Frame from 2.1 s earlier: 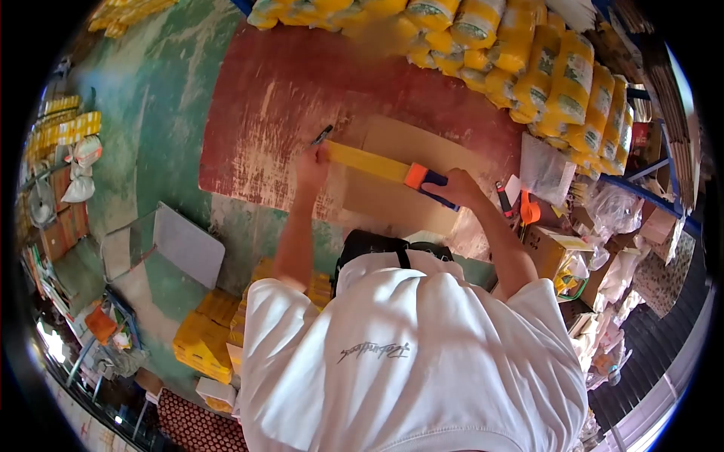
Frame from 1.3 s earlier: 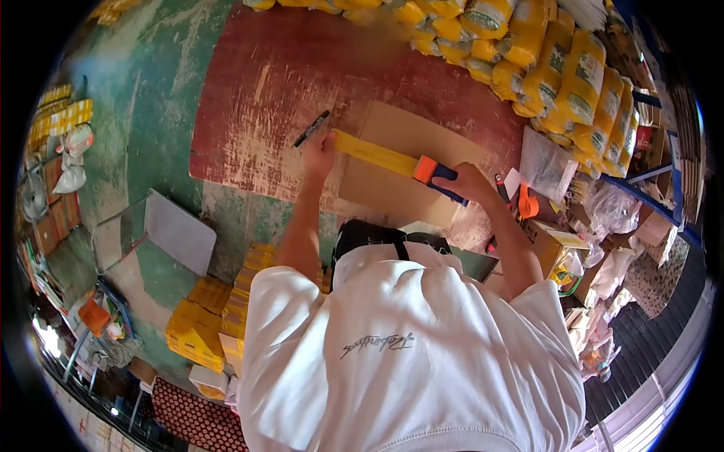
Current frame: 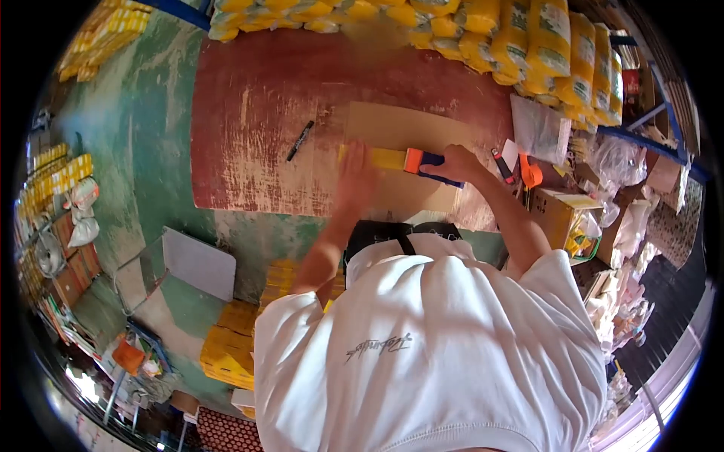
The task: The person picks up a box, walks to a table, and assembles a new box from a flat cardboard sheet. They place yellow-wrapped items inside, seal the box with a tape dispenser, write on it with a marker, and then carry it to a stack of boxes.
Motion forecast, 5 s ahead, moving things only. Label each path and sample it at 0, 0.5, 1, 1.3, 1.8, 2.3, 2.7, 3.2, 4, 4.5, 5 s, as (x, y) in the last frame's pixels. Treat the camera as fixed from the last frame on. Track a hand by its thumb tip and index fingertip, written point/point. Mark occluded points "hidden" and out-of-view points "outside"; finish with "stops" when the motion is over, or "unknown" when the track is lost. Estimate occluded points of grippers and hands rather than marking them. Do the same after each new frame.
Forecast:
brown cardboard box: (404, 158) (404, 158) (404, 158) (404, 158) (396, 175) (391, 188) (363, 161) (349, 125) (386, 117) (404, 122) (407, 122)
orange and blue tape dispenser: (428, 164) (452, 170) (474, 177) (479, 177) (477, 165) (469, 162) (469, 145) (456, 147) (441, 136) (441, 140) (411, 215)
left hand: (374, 168)/(360, 142) (413, 180)/(397, 146) (464, 195)/(452, 161) (452, 189)/(449, 159) (376, 208)/(354, 204) (356, 237)/(366, 233) (303, 186)/(315, 192) (294, 131)/(291, 149) (384, 176)/(365, 128) (418, 185)/(397, 149) (421, 186)/(397, 152)
right hand: (425, 172)/(438, 163) (451, 179)/(462, 166) (474, 182)/(489, 180) (480, 183)/(488, 179) (473, 168)/(472, 156) (465, 161)/(469, 163) (465, 125)/(452, 135) (454, 127)/(443, 138) (452, 120)/(438, 131) (450, 121)/(437, 130) (416, 194)/(400, 205)

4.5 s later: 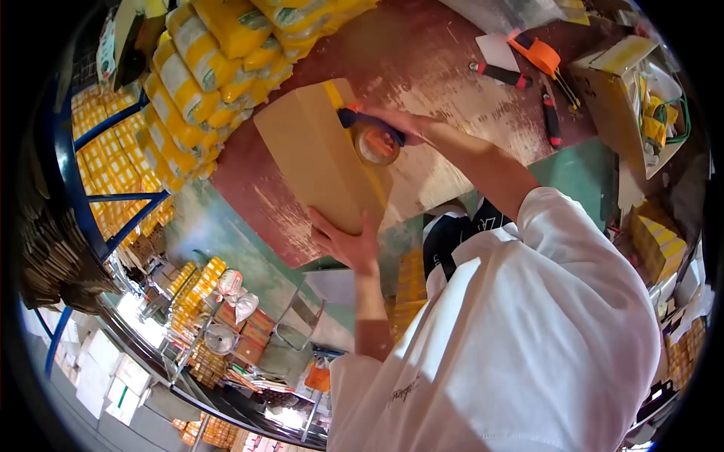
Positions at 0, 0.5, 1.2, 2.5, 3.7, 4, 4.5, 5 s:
brown cardboard box: (322, 158) (328, 154) (349, 154) (364, 176) (353, 194) (334, 179) (345, 153) (360, 141)
orange and blue tape dispenser: (372, 134) (412, 214) (447, 152) (408, 126) (457, 186) (426, 184) (429, 149) (462, 180)
left hand: (363, 211)/(308, 210) (366, 209)/(312, 212) (364, 215)/(341, 163) (377, 257)/(338, 251) (419, 227)/(366, 243) (402, 206)/(353, 237) (392, 216)/(356, 194) (391, 212)/(400, 173)
right hand: (361, 111)/(362, 128) (402, 193)/(397, 210) (439, 124)/(436, 147) (397, 98)/(401, 121) (437, 164)/(437, 184) (403, 161)/(414, 181) (402, 133)/(426, 143) (449, 163)/(456, 182)

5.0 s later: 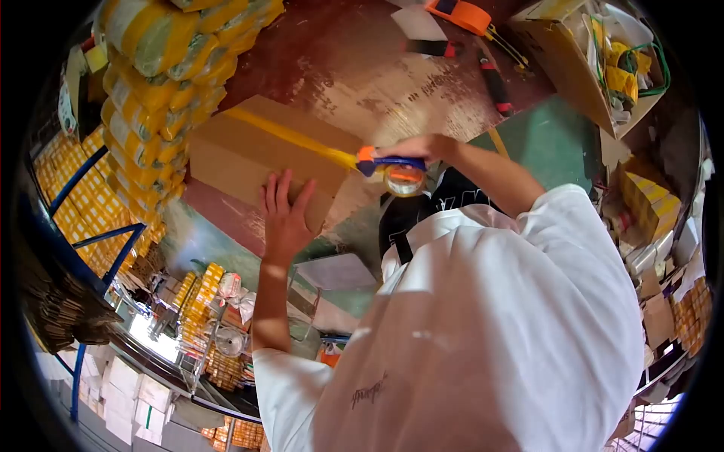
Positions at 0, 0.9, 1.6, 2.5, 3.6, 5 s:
brown cardboard box: (271, 158) (275, 162) (274, 167) (262, 170) (264, 165) hidden
orange and blue tape dispenser: (393, 168) (370, 211) (341, 276) (406, 104) hidden hidden
left hand: (318, 216)/(313, 180) (322, 217)/(312, 181) (333, 231)/(312, 202) (310, 206)/(309, 191) (294, 186)/(300, 169) (433, 182)/(434, 183)
right hand: (373, 155)/(389, 170) (358, 198)/(368, 215) (333, 281)/(350, 261) (384, 127)/(381, 102) (328, 157)/(317, 150) (347, 159)/(352, 133)

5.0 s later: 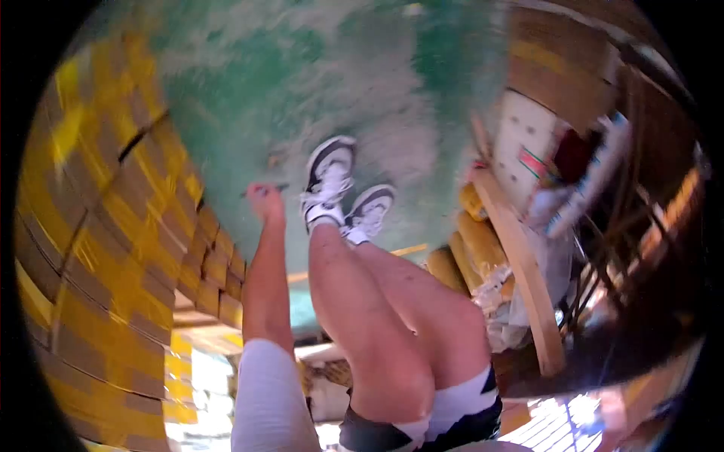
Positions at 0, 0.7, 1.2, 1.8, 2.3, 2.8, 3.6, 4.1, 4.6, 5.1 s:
brown cardboard box: hidden (657, 387) (652, 372) (655, 412) hidden hidden hidden (653, 412) hidden hidden
orange and blue tape dispenser: hidden (559, 400) (559, 400) (598, 430) (626, 448) (631, 432) (631, 410) (629, 410) (631, 405) (644, 387)
black marker pen: (265, 190) hidden (695, 292) (695, 292) (695, 292) (695, 292) (695, 292) (695, 292) (695, 292) hidden
right hand: (599, 378)/(592, 367) (636, 406)/(628, 397) (548, 402)/(550, 398) (594, 437)/(591, 429) unknown

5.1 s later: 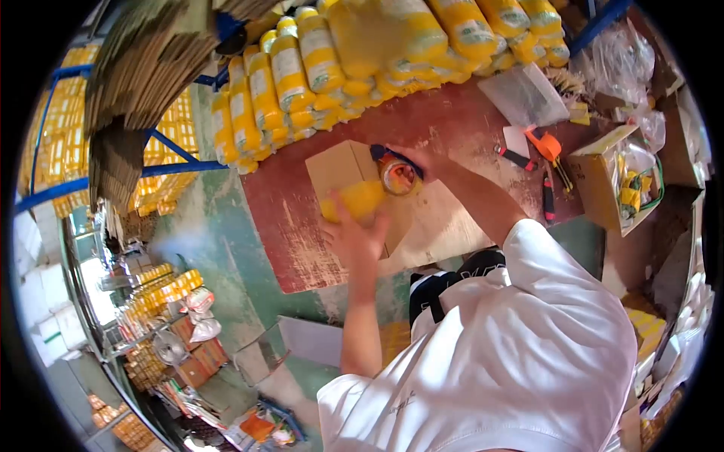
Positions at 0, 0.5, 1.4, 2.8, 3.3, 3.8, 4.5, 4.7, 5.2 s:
brown cardboard box: (356, 194) (373, 188) (371, 188) (391, 171) (382, 173) (379, 171) (400, 178) (409, 184) (424, 186)
orange and blue tape dispenser: (396, 168) (422, 212) (440, 210) (426, 216) (426, 200) (445, 225) (468, 211) (482, 197) (467, 239)
left hand: (378, 211)/(329, 190) (382, 208)/(339, 188) (308, 208)/(334, 174) (387, 185)/(344, 148) (386, 167)/(329, 154) (364, 155)/(314, 161) (357, 197)/(401, 175) (374, 203)/(402, 158) (401, 205)/(402, 147)
right hand: (387, 146)/(392, 164) (409, 193)/(402, 207) (422, 193)/(419, 205) (420, 197)/(410, 212) (411, 183)/(402, 193) (426, 200)/(428, 220) (436, 189)/(443, 205) (448, 174)/(458, 192) (450, 216)/(444, 235)

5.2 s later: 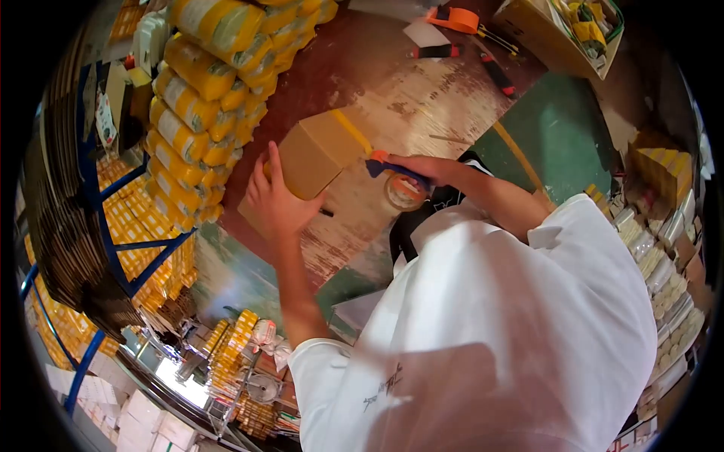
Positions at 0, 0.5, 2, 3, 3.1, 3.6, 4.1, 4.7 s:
brown cardboard box: (311, 164) (302, 167) (287, 183) (293, 187) (294, 196) (307, 216) stops
orange and blue tape dispenser: (399, 181) (346, 298) (387, 169) (403, 121) (406, 123) (392, 115) (336, 248) (300, 267)
left hand: (319, 185)/(274, 139) (318, 181)/(271, 141) (316, 181)/(260, 156) (312, 208)/(267, 173) (315, 217)/(271, 179) (325, 235)/(283, 201) (306, 255)/(312, 232) (284, 262)/(286, 259)
right hand: (386, 157)/(394, 178) (334, 300)/(355, 292) (340, 196)/(335, 187) (424, 130)/(425, 104) (426, 127)/(427, 104) (410, 119)/(416, 109) (361, 253)/(349, 223) (313, 260)/(332, 242)

